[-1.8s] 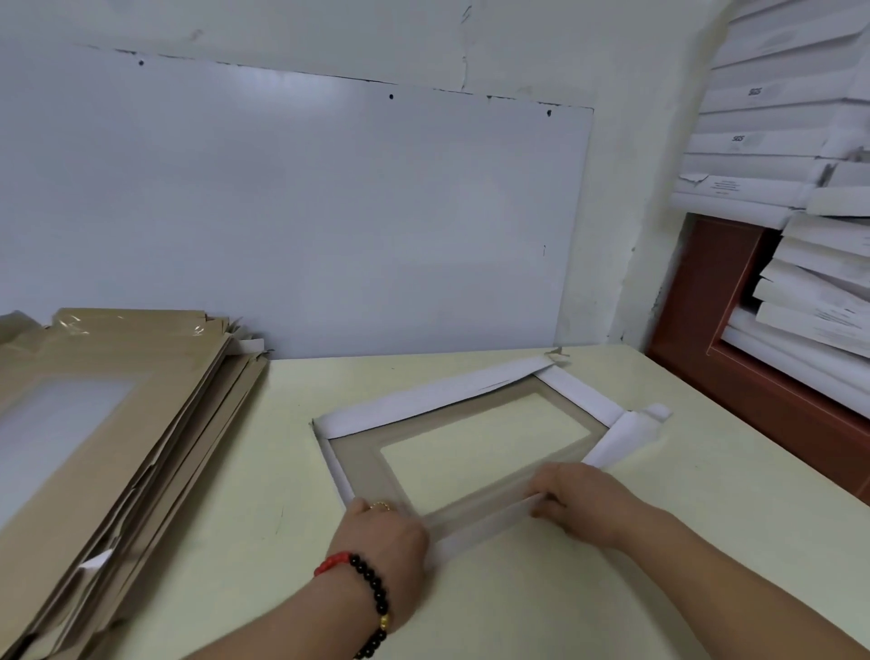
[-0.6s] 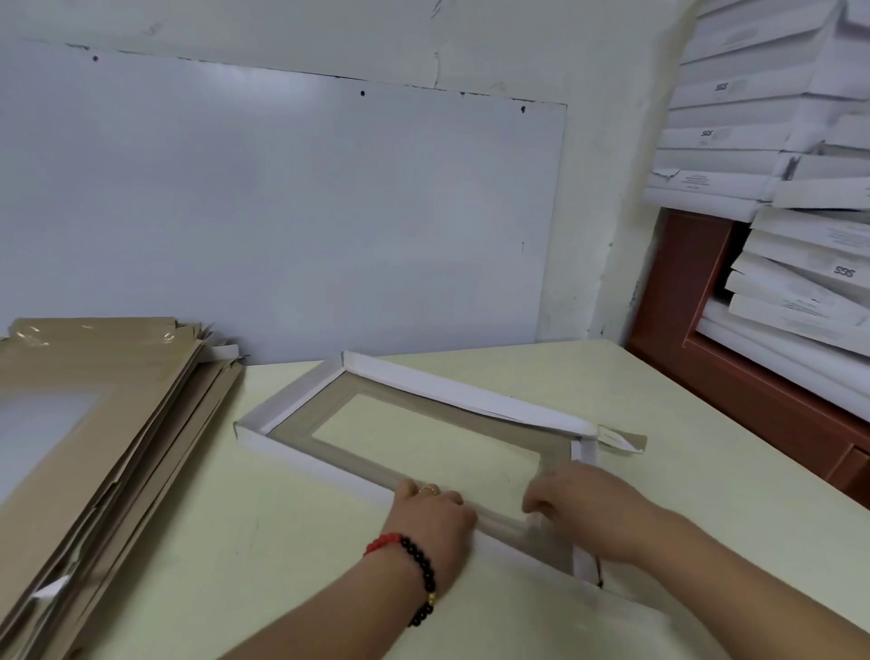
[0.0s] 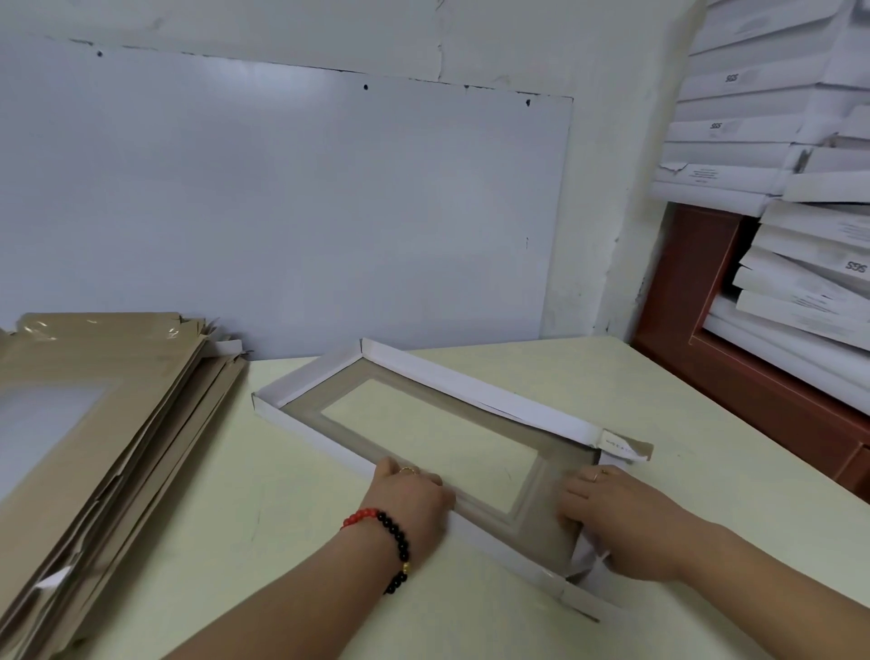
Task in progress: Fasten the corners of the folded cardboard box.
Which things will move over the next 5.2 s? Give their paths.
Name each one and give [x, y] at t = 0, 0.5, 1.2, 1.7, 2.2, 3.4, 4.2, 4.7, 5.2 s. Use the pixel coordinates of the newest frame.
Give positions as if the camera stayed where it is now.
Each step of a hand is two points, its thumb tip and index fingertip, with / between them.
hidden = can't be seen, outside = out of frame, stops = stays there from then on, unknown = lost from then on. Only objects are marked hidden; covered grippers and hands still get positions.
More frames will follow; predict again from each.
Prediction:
white folded cardboard box with window: [428, 441] [427, 431] [430, 423] [436, 422] [440, 420] [411, 423] stops
left hand: [425, 499]/[443, 495] [385, 484]/[405, 482] [425, 542]/[422, 557] [409, 530]/[422, 524] [429, 529]/[427, 520] [357, 537]/[369, 500] [325, 582]/[368, 515] [288, 582]/[349, 529] [334, 536]/[341, 536]
right hand: [608, 531]/[575, 527] [591, 566]/[574, 588] outside/[463, 620] [592, 495]/[535, 461] [569, 499]/[576, 505] [554, 559]/[498, 510] [577, 585]/[511, 535] [542, 554]/[511, 532] [533, 531]/[515, 525]

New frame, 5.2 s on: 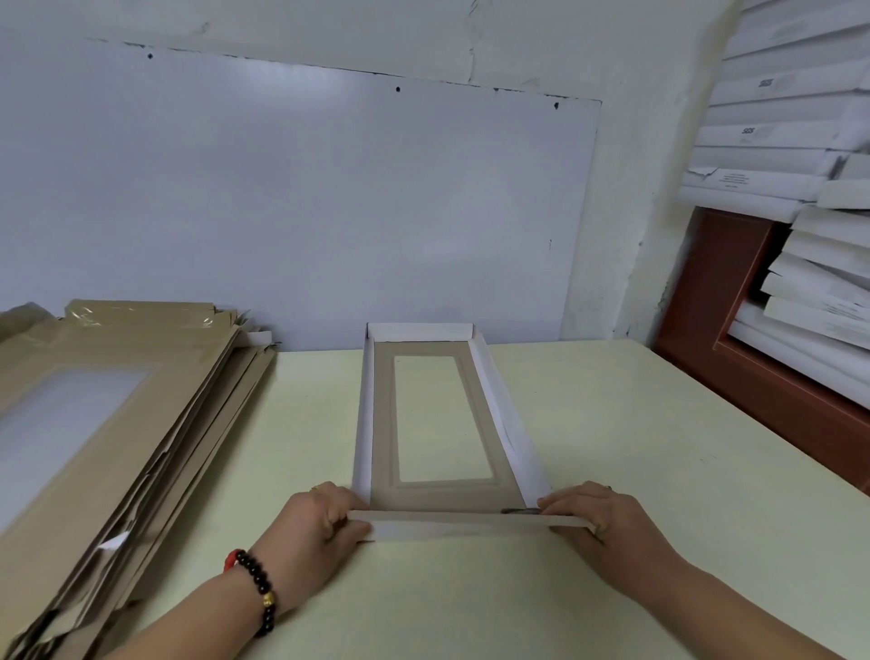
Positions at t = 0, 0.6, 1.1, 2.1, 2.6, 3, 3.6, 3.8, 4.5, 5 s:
left hand: [364, 518]/[370, 519] [355, 499]/[357, 480] [359, 501]/[385, 505] [365, 581]/[372, 565] [372, 571]/[375, 558] [365, 508]/[376, 505] [403, 507]/[414, 510] [373, 547]/[378, 543] [378, 530]/[383, 532] [381, 532]/[393, 529]
right hand: [555, 525]/[537, 517] [551, 496]/[554, 470] [547, 498]/[531, 498] [517, 503]/[514, 507] [488, 511]/[496, 509] [524, 505]/[530, 503] [447, 558]/[464, 549] [476, 570]/[495, 549] [435, 483]/[422, 494] [403, 479]/[392, 484]

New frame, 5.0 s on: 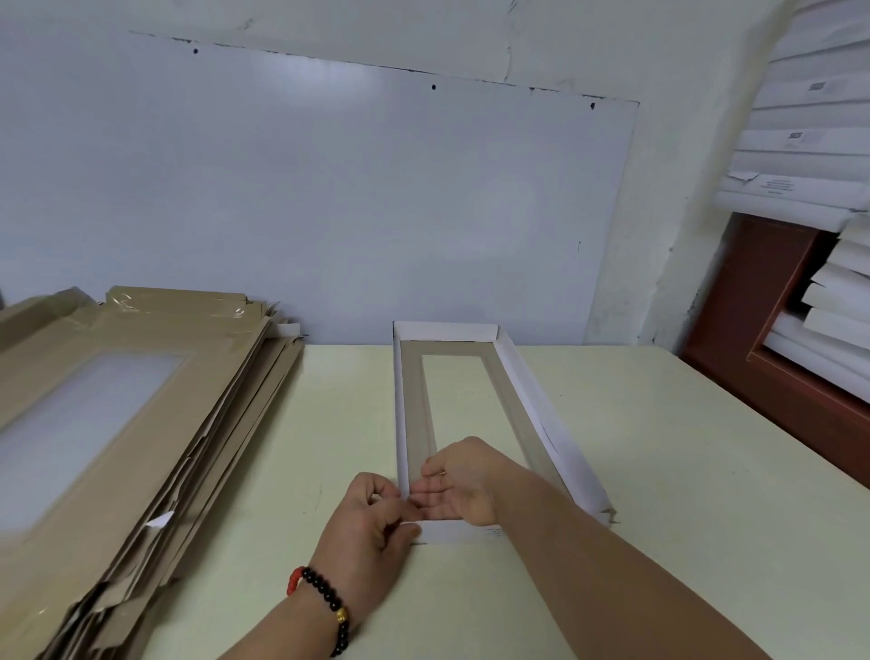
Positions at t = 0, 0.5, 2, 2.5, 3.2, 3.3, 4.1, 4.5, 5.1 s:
white folded cardboard box with window: [472, 419] [471, 419] [464, 418] [466, 418] [460, 412] [455, 410] [492, 433] stops
left hand: [409, 527]/[422, 525] [412, 524]/[420, 528] [408, 531]/[410, 531] [409, 526]/[407, 517] [377, 540]/[383, 529] [345, 500]/[364, 487] [388, 540]/[413, 524] [408, 584]/[429, 570] [417, 579]/[433, 567]
right hand: [431, 476]/[419, 480] [418, 502]/[412, 506] [413, 514]/[394, 444] [407, 508]/[391, 458] [492, 530]/[494, 524] [532, 538]/[542, 529] [455, 577]/[448, 516] [457, 569]/[456, 539] [468, 568]/[461, 560]

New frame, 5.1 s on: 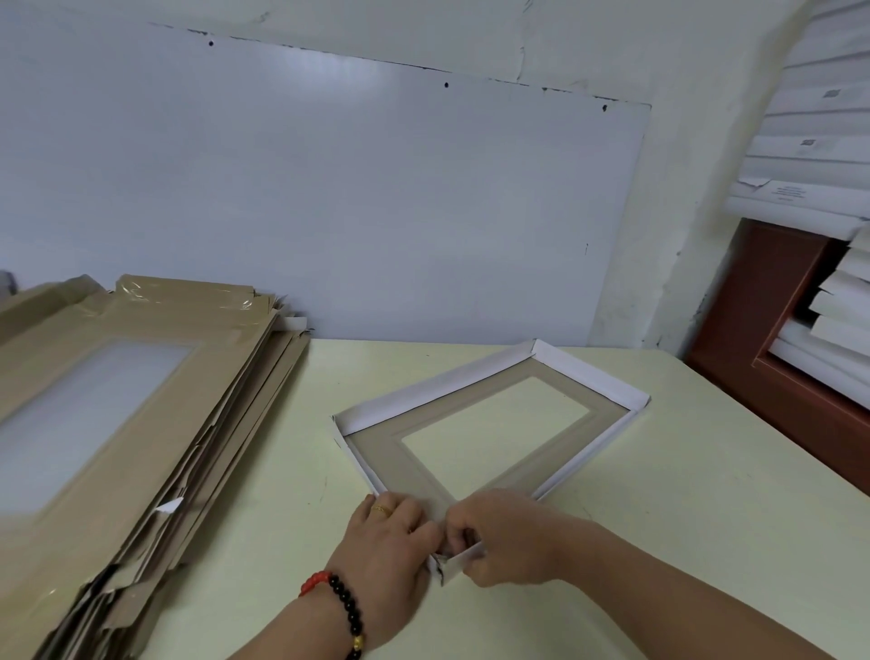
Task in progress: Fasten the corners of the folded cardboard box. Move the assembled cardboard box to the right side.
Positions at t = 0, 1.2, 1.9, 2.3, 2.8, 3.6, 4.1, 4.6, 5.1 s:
white folded cardboard box with window: [498, 433] [499, 433] [482, 424] [484, 416] [477, 413] [486, 407] [607, 408] [653, 412] [698, 416]
left hand: [420, 572]/[436, 560] [420, 567]/[438, 559] [351, 514]/[372, 468] [391, 495]/[386, 485] [391, 504]/[391, 490] [418, 529]/[420, 462] [422, 539]/[425, 486] stops
right hand: [471, 562]/[464, 555] [468, 551]/[443, 551] [501, 628]/[508, 592] [561, 534]/[571, 549] [568, 528]/[567, 524] [521, 522]/[518, 510] [695, 524]/[661, 496] unknown

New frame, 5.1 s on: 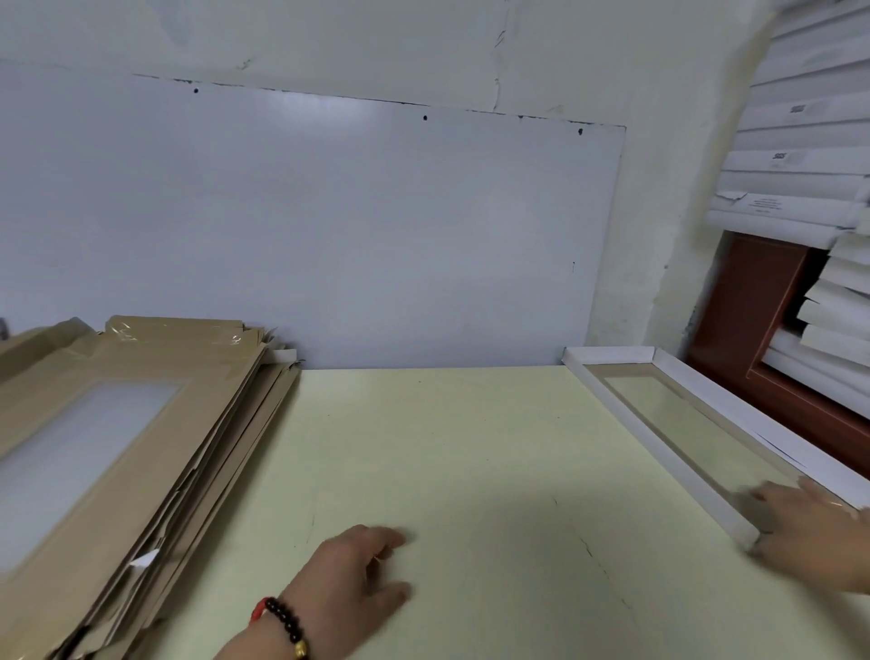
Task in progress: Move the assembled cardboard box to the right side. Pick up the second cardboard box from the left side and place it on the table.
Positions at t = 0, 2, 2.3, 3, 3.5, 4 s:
flat brown cardboard box blank with window: [72, 456] hidden [55, 370] [275, 391] [415, 471] [449, 490]
right hand: [750, 533]/[732, 495] [630, 562]/[629, 493] [571, 564]/[565, 492] [504, 560]/[497, 467] [548, 563]/[520, 541] [545, 591]/[527, 520]

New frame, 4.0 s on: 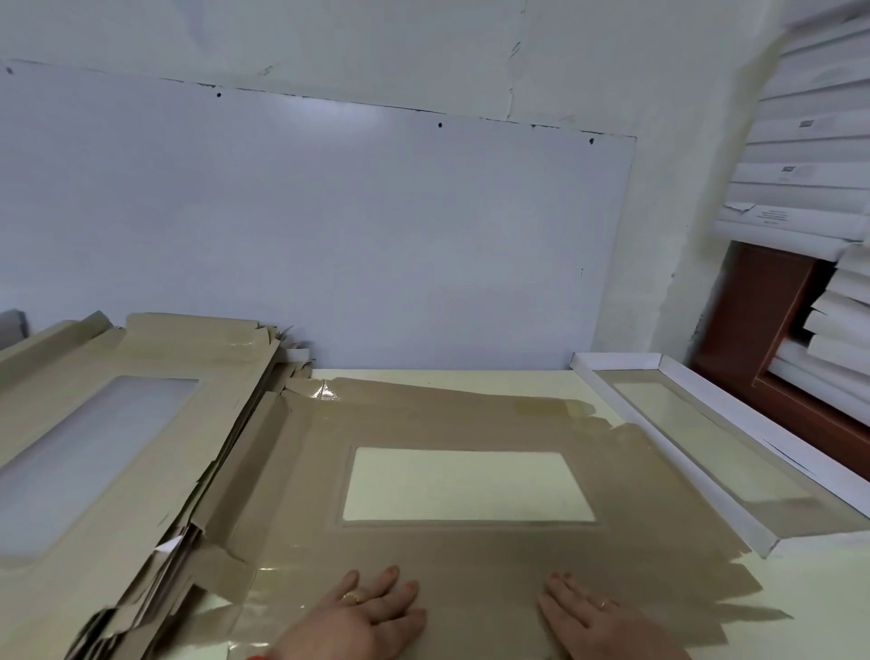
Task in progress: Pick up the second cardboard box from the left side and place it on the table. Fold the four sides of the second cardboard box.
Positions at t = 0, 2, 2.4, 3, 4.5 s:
flat brown cardboard box blank with window: [465, 486] hidden [494, 554] [487, 553] [474, 545]

